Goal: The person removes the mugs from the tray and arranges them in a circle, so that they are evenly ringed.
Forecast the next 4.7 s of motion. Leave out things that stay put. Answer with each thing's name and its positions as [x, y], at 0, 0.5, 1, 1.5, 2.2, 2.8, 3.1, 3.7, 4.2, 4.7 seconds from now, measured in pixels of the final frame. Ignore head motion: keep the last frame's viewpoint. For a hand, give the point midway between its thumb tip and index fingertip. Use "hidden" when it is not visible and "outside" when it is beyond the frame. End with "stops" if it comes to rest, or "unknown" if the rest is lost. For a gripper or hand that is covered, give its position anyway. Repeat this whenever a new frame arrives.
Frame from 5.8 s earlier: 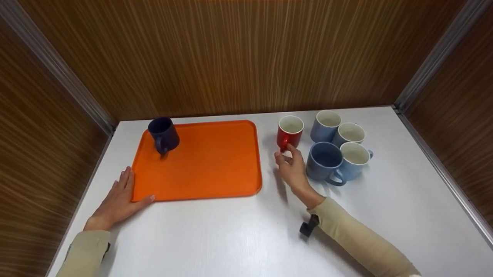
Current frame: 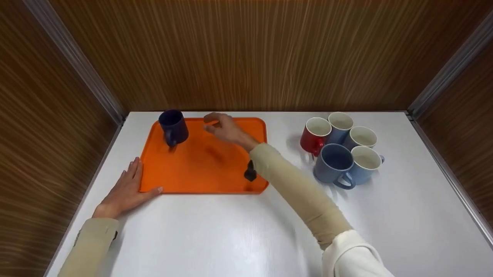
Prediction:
dark navy mug: [173, 127] [173, 127] [174, 127] [175, 128] [202, 125] [235, 127] [254, 128] [283, 141] [293, 147] [301, 151]
right hand: [208, 121] [186, 131] [175, 140] [182, 139] [213, 138] [246, 141] [263, 143] [284, 158] [291, 163] [295, 166]

